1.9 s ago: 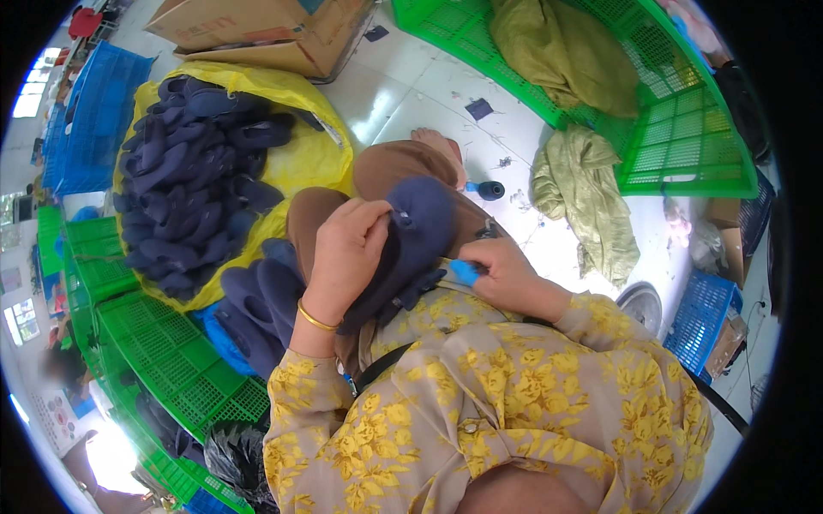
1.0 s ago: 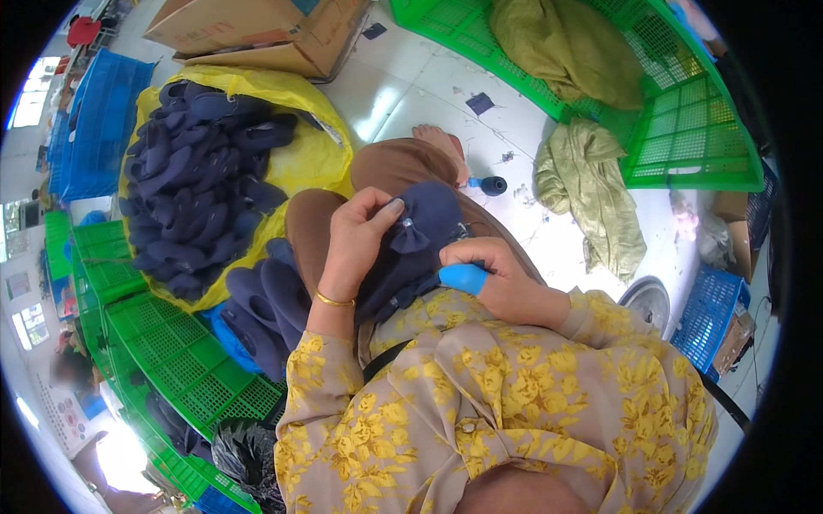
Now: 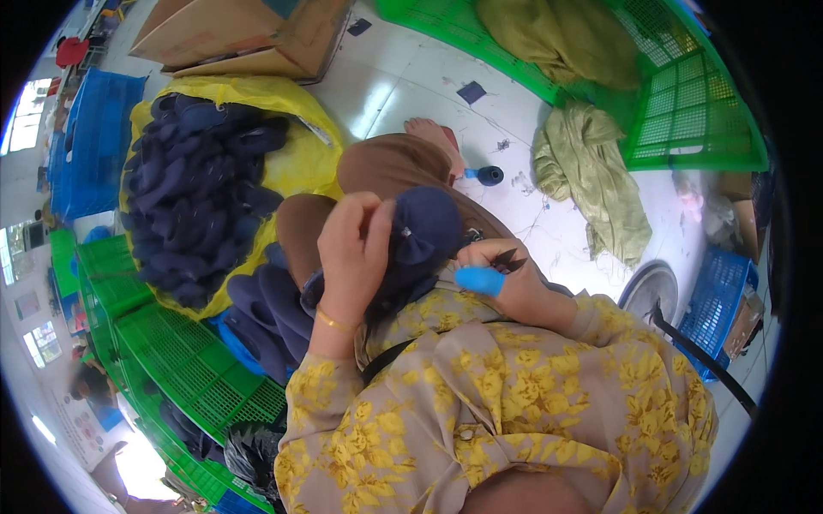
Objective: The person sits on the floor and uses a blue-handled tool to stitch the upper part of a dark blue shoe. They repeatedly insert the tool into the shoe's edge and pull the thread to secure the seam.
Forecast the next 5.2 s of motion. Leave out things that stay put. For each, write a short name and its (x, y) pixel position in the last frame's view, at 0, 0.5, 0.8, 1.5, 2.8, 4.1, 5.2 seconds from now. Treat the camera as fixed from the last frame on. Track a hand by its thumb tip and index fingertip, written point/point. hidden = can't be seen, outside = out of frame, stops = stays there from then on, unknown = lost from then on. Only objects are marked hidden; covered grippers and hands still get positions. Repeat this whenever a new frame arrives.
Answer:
dark blue shoe with bow: (406, 249) (401, 246) (402, 246) (400, 250) (403, 251) (388, 248) (398, 247)
small dark thread snips: (507, 262) (541, 236) (545, 207) (439, 243) (439, 246) hidden (692, 131)
left hand: (401, 214)/(384, 211) (393, 240)/(390, 229) (392, 233)/(391, 224) (391, 227)/(390, 222) (394, 228)/(395, 220) (403, 239)/(406, 223) (408, 226)/(407, 225)
right hand: (455, 278)/(490, 280) (503, 230)/(512, 248) (508, 232)/(504, 214) (444, 250)/(439, 250) (446, 257)/(430, 239) (422, 241)/(410, 230) (710, 114)/(681, 82)

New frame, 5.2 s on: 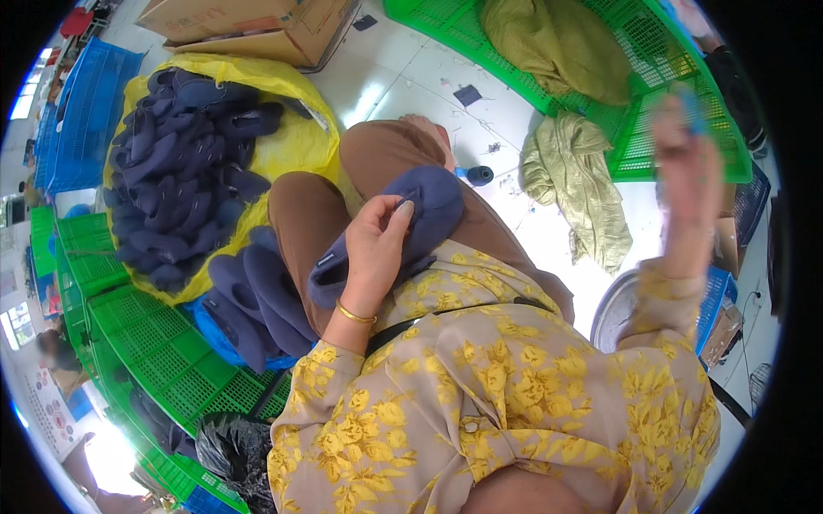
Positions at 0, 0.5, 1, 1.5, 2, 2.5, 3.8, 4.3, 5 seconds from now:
dark blue shoe with bow: (396, 229) (393, 226) (385, 227) (377, 224) (381, 221) (392, 227) (387, 213) (390, 211) (394, 218)
small dark thread snips: (682, 131) (603, 165) (509, 205) (428, 239) (471, 189) (607, 129) hidden hidden (475, 244)
left hand: (408, 208)/(405, 208) (405, 206)/(399, 206) (420, 231)/(409, 231) (409, 262)/(407, 256) (399, 244)/(399, 244) (377, 239)/(376, 240) (401, 212)/(401, 195) (407, 207)/(403, 193) (403, 200)/(389, 223)

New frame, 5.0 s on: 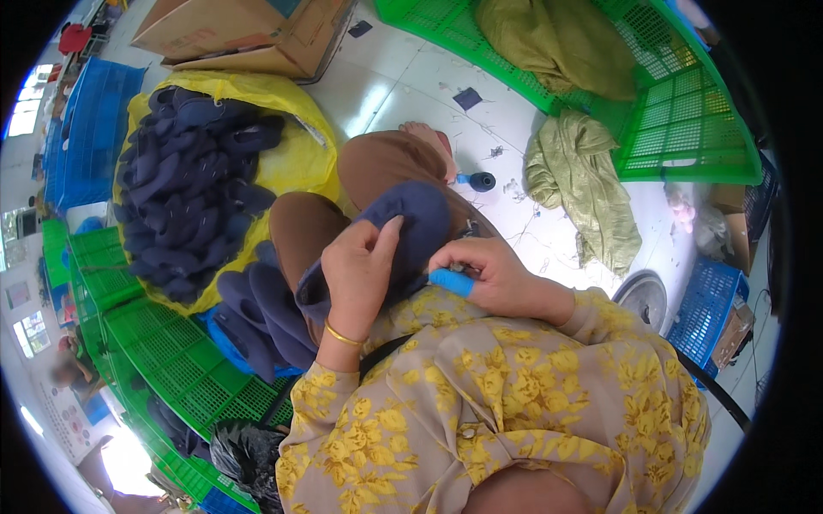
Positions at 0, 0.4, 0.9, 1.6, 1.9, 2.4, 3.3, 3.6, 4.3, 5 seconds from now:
dark blue shoe with bow: (386, 242) (378, 238) (370, 242) (374, 244) (379, 238) (382, 239) (386, 238) (384, 238) (382, 244) (295, 251)
small dark thread snips: (463, 269) (426, 254) (423, 249) (592, 146) (669, 150) (709, 151) (408, 236) (405, 234) (438, 226) (333, 217)
left hand: (394, 224)/(381, 246) (399, 264)/(395, 261) (397, 269)/(400, 268) (398, 249)/(394, 246) (399, 242)/(395, 238) (402, 237)/(408, 231) (385, 227)/(383, 230) (385, 227)/(382, 229) (358, 229)/(350, 228) (283, 267)/(271, 265)
right hand: (438, 281)/(434, 275) (438, 267)/(405, 244) (436, 252)/(409, 245) (597, 117)/(590, 112) (670, 132)/(670, 130) (716, 140)/(714, 130) (434, 253)/(430, 232) (430, 243)/(428, 230) (441, 243)/(448, 216) (314, 241)/(323, 211)

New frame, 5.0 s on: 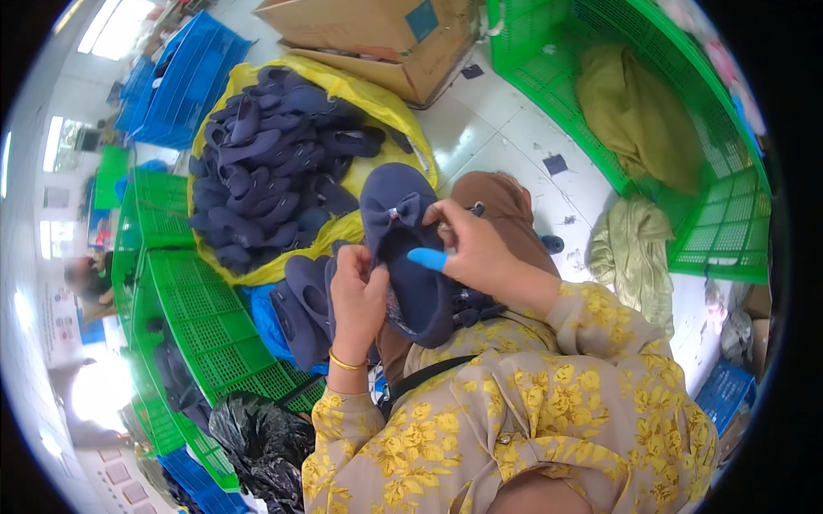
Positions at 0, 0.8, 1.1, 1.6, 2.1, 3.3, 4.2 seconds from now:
dark blue shoe with bow: (405, 254) (385, 285) (377, 285) (337, 283) (130, 404) hidden hidden
small dark thread snips: (446, 235) (419, 259) (464, 310) (500, 306) (499, 305) (489, 286) (510, 280)
left hand: (382, 266)/(371, 261) (355, 261)/(345, 255) (415, 326)/(402, 321) (394, 328)/(387, 330) (153, 407)/(141, 407) (452, 317)/(449, 305) (433, 328)/(433, 318)
right hand: (424, 250)/(437, 228) (410, 271)/(411, 259) (458, 323)/(458, 306) (490, 319)/(494, 304) (493, 319)/(495, 304) (491, 289)/(486, 271) (493, 284)/(498, 278)

